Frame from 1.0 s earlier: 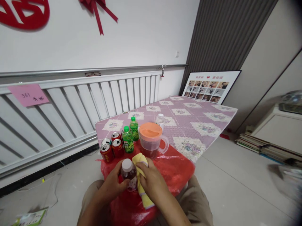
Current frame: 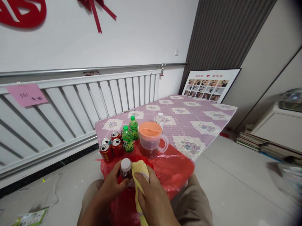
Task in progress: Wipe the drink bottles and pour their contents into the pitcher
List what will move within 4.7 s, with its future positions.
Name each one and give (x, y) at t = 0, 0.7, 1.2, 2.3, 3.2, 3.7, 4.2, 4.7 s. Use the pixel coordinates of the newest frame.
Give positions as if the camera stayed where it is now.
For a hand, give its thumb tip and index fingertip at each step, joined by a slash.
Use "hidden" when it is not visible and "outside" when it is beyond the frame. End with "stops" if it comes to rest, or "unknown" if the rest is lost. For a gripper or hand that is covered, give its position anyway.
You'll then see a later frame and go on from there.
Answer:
yellow cleaning cloth: (141, 186) (140, 175) (140, 181) (141, 191) (141, 184) (142, 188) (142, 188) (140, 173)
left hand: (125, 180)/(126, 161) (128, 179)/(127, 160) (127, 179)/(127, 161) (127, 179)/(128, 161) (128, 177)/(130, 158) (131, 175)/(128, 159) (132, 173)/(126, 157) (130, 176)/(128, 159)
right hand: (142, 189)/(133, 174) (140, 170)/(131, 162) (141, 177)/(133, 162) (142, 184)/(138, 170) (142, 180)/(138, 165) (143, 181)/(139, 168) (144, 182)/(138, 168) (142, 171)/(131, 160)

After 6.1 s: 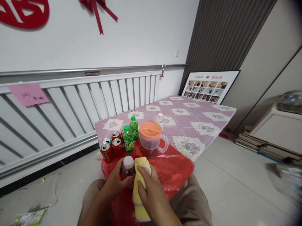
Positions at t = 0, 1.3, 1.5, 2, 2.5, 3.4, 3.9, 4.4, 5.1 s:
yellow cleaning cloth: (141, 187) (143, 178) (145, 185) (144, 194) (141, 189) (143, 185) (144, 190) (145, 191) (148, 185)
right hand: (142, 182)/(137, 167) (142, 169)/(134, 160) (143, 176)/(135, 165) (143, 183)/(138, 170) (143, 182)/(137, 167) (143, 178)/(137, 165) (144, 182)/(138, 169) (145, 183)/(140, 170) (150, 178)/(147, 160)

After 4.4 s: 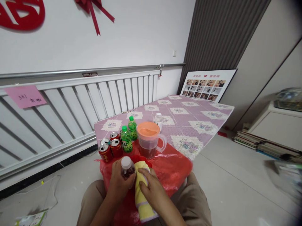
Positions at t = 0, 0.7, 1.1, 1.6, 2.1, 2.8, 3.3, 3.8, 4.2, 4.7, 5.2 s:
yellow cleaning cloth: (143, 191) (146, 184) (143, 174) (147, 186) (143, 182) (143, 182) (143, 179) (146, 183) (143, 182) (145, 191) (145, 188)
left hand: (132, 173)/(125, 159) (135, 174)/(129, 157) (132, 175)/(131, 159) (131, 175)/(130, 159) (131, 176)/(131, 160) (132, 176)/(131, 160) (132, 176)/(130, 160) (131, 175)/(130, 159) (132, 175)/(130, 159) (133, 176)/(131, 160) (128, 179)/(134, 159)
right hand: (143, 182)/(138, 170) (147, 178)/(144, 160) (145, 170)/(136, 150) (144, 177)/(137, 161) (144, 173)/(141, 155) (144, 174)/(142, 155) (145, 173)/(138, 154) (143, 172)/(134, 159) (145, 173)/(141, 154) (144, 180)/(143, 163) (145, 178)/(144, 160)

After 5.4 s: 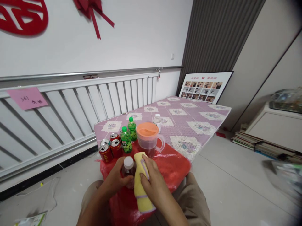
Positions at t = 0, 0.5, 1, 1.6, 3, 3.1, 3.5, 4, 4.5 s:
yellow cleaning cloth: (143, 182) (142, 191) (139, 181) (141, 188) (138, 185) (138, 187) (141, 187) (137, 183) (139, 187)
left hand: (131, 176)/(131, 160) (133, 173)/(127, 158) (131, 174)/(127, 158) (130, 175)/(129, 159) (129, 173)/(123, 159) (129, 173)/(123, 159) (130, 174)/(125, 158) stops
right hand: (144, 174)/(142, 155) (142, 181)/(141, 164) (141, 175)/(139, 156) (142, 179)/(141, 162) (140, 180)/(136, 161) (141, 182)/(137, 163) (142, 179)/(140, 162) (139, 177)/(137, 158) (140, 177)/(137, 162)

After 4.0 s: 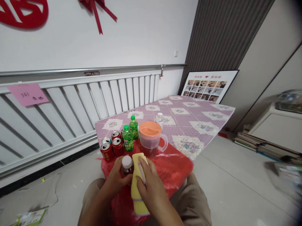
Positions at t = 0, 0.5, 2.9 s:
yellow cleaning cloth: (139, 183) (141, 187) (131, 185)
right hand: (141, 177)/(139, 157) (142, 177)/(139, 161) (139, 192)/(124, 179)

